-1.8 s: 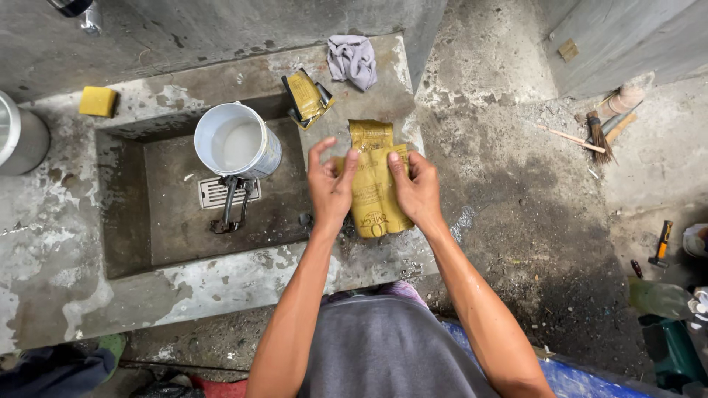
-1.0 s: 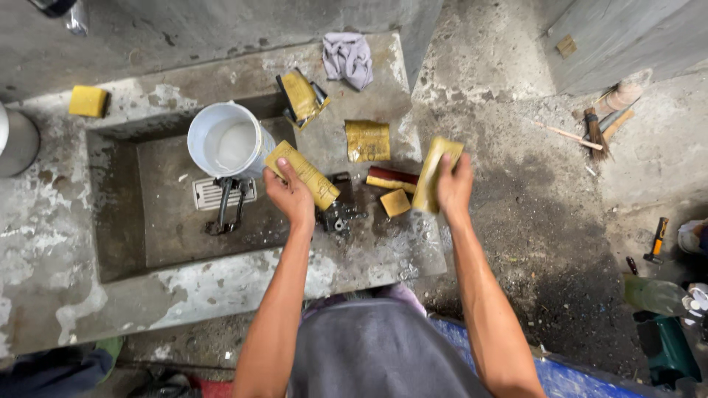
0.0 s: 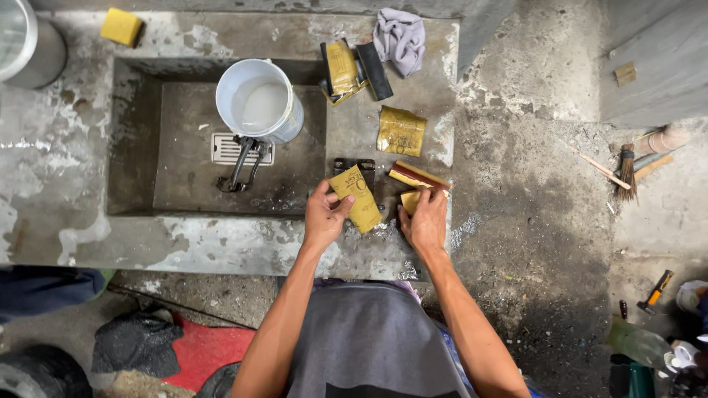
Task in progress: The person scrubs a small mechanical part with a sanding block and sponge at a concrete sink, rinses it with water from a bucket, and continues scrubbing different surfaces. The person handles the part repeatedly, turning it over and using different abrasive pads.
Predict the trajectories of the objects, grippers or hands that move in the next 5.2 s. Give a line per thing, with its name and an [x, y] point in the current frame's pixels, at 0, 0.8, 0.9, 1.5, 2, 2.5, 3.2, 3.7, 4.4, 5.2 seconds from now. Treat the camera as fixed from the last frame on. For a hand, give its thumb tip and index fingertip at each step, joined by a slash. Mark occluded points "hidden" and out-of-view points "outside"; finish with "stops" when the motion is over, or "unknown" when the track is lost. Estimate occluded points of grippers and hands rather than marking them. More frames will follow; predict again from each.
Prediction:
black sandpaper piece with yellow backing: [356, 198] [394, 190] [393, 192] [412, 244] [411, 217] [414, 231] [402, 234] [391, 222] [391, 234] [408, 224]
small yellow and brown sanding block: [412, 201] [406, 200] [406, 202] [398, 213] [408, 215] [418, 217] [407, 223] [407, 230] [394, 244] [407, 225]
left hand: [361, 195]/[357, 183] [377, 194]/[399, 204] [384, 199]/[401, 203] [393, 216]/[394, 200] [402, 243]/[412, 225] [411, 237]/[402, 210] [397, 236]/[389, 209] [381, 229]/[375, 213] [382, 243]/[382, 230] [403, 254]/[379, 212]
right hand: [404, 209]/[427, 185] [395, 217]/[411, 199] [394, 219]/[411, 201] [399, 225]/[399, 212] [423, 221]/[418, 201] [432, 229]/[435, 214] [423, 235]/[420, 221] [421, 230]/[413, 218] [410, 243]/[428, 226] [399, 236]/[414, 212]

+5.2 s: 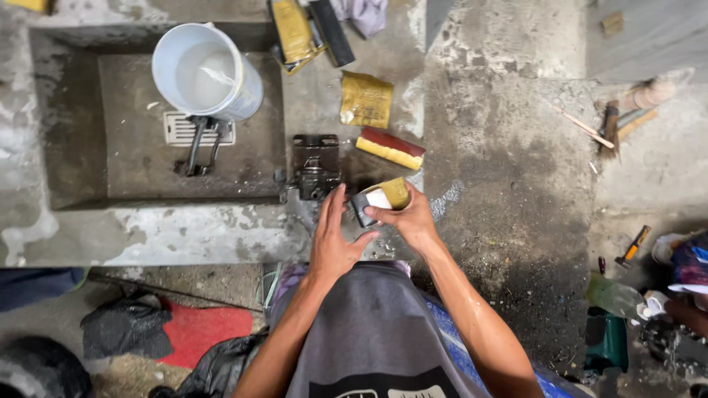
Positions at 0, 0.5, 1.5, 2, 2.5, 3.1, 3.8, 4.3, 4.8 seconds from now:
black sandpaper piece with yellow backing: [378, 200] [377, 200] [381, 184] [362, 147] [351, 171] [344, 164] [392, 194] [395, 216] [405, 211]
small yellow and brown sanding block: [377, 201] [377, 200] [375, 198] [359, 152] hidden hidden [387, 204] hidden hidden
left hand: [373, 233]/[345, 190] [369, 228]/[355, 192] [356, 200]/[352, 193] [338, 193]/[312, 149] [347, 192]/[313, 149] [345, 193]/[317, 149] [370, 208]/[372, 193] [389, 221]/[389, 207] [387, 219]/[384, 203]
right hand: [369, 214]/[384, 188] [367, 210]/[379, 194] [367, 211]/[377, 205] [365, 172]/[379, 170] [357, 178]/[360, 159] [361, 180]/[355, 160] [399, 197]/[403, 180] [387, 219]/[392, 211] [395, 215]/[399, 200]

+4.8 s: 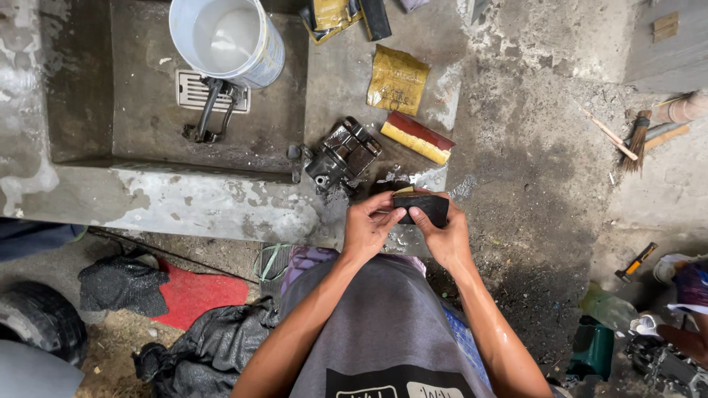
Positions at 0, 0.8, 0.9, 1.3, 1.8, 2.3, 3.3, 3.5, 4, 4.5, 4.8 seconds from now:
black sandpaper piece with yellow backing: [421, 207] [411, 212] [416, 200] [407, 169] [386, 187] [387, 194] [385, 198] [382, 197] [380, 185] [385, 216] [419, 216]
black metal brake caliper: [343, 155] [343, 155] [343, 155] [352, 156] [356, 170] [357, 169] [355, 173] [355, 171] [355, 173] [356, 174] [346, 169]
left hand: [402, 213]/[400, 195] [400, 222]/[400, 199] [386, 207]/[377, 175] [357, 190]/[346, 133] [359, 208]/[361, 145] [360, 208]/[360, 145] [352, 210]/[350, 155] [353, 207]/[351, 154] [355, 209]/[352, 157] [358, 206]/[351, 151] [356, 162]/[325, 167]
right hand: [411, 210]/[417, 194] [401, 212]/[404, 201] [407, 194]/[415, 187] [403, 171]/[420, 165] [381, 182]/[396, 177] [373, 188]/[390, 182] [375, 186]/[391, 182] [372, 188]/[389, 185] [378, 184]/[391, 184] [379, 216]/[394, 208] [409, 210]/[420, 208]

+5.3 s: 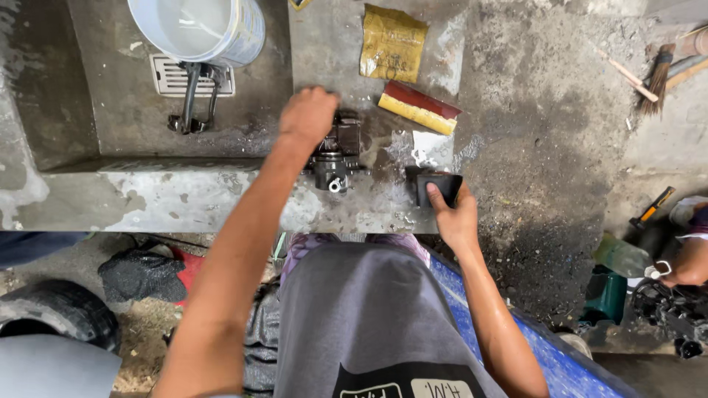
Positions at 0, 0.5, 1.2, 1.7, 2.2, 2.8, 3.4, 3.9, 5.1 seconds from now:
black sandpaper piece with yellow backing: [439, 189] [441, 173] [352, 203] [338, 216] [345, 201] [352, 210] [355, 217] [324, 177] [324, 180]
black metal brake caliper: [335, 150] [328, 155] [343, 172] [353, 172] [359, 170] [360, 173] [361, 171] [361, 163] [361, 161]
left hand: [317, 110]/[327, 108] [301, 158]/[291, 136] [343, 214]/[302, 161] [342, 216]/[313, 160] [346, 219]/[319, 162] [346, 217]/[319, 158] [347, 219]/[319, 160] [344, 212]/[305, 157] [347, 210]/[315, 153]
right hand: [429, 186]/[437, 181] [429, 175]/[433, 180] [358, 209]/[365, 190] [350, 227]/[336, 194] [356, 214]/[352, 191] [359, 218]/[357, 198] [355, 223]/[353, 197] [336, 186]/[341, 166] [331, 178]/[324, 155]

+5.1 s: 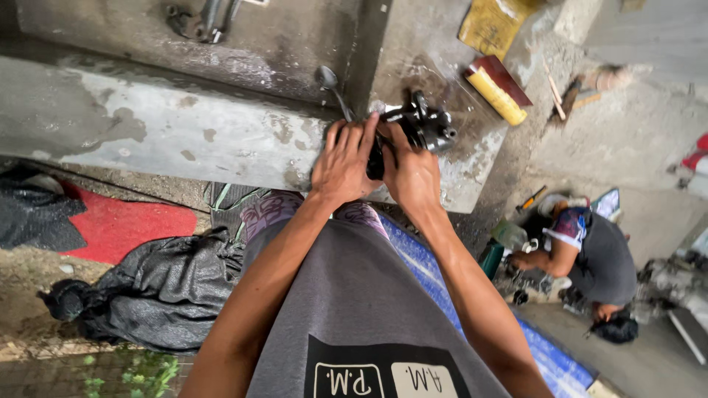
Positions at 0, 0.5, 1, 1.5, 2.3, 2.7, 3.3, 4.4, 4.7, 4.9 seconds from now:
black sandpaper piece with yellow backing: [385, 144] [392, 134] [420, 175] [399, 175] [391, 169] [394, 180] [400, 183] [399, 177] [403, 183] [383, 187]
black metal brake caliper: [415, 130] [413, 127] [411, 138] stops
left hand: [378, 177]/[370, 110] [378, 180]/[370, 112] [381, 187]/[375, 116] [376, 187]/[372, 120] [373, 187]/[368, 123] [374, 184]/[371, 122] [371, 187]/[367, 126] [371, 183]/[366, 123] stops
right hand: [393, 144]/[394, 117] [396, 146]/[404, 121] [403, 175]/[423, 151] [396, 188]/[409, 177] [389, 198]/[400, 174] [392, 188]/[401, 173] [395, 186]/[401, 172] [396, 192]/[403, 176] [409, 197]/[409, 176] [406, 201]/[400, 189]

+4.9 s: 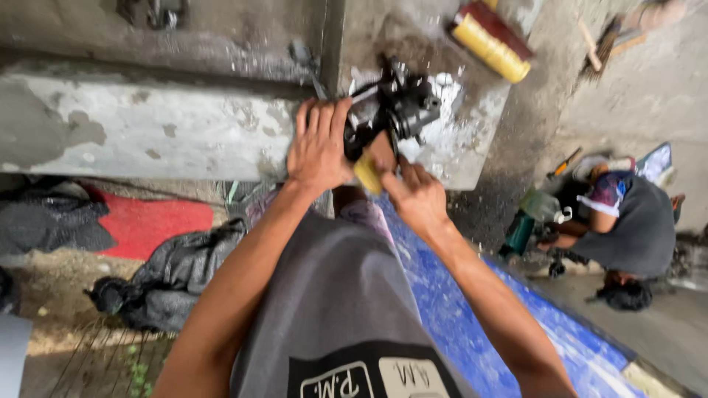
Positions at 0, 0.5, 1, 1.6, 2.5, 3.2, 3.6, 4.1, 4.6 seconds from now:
black sandpaper piece with yellow backing: [373, 166] [364, 151] [388, 154] [447, 158] [475, 117] [475, 143] [453, 134] [455, 128] [451, 133]
small yellow and brown sanding block: [381, 151] [379, 141] [393, 142] hidden hidden hidden hidden hidden hidden
black metal brake caliper: [395, 111] [395, 106] [395, 111] [415, 112] [467, 123] [458, 124] [470, 124] [467, 125] [463, 127]
left hand: [367, 155]/[345, 93] [345, 157]/[345, 95] [362, 163]/[342, 91] [387, 152]/[414, 87] [438, 159]/[495, 103] [449, 179]/[480, 107] [479, 129]/[479, 99] [473, 138]/[476, 106] [474, 132]/[473, 103]
right hand: [400, 180]/[390, 167] [399, 173]/[384, 162] [415, 176]/[404, 149] [440, 164]/[453, 156] [464, 135]/[501, 112] [460, 146]/[479, 141] [448, 124]/[450, 119] [446, 120]/[452, 120] [436, 126]/[464, 123]

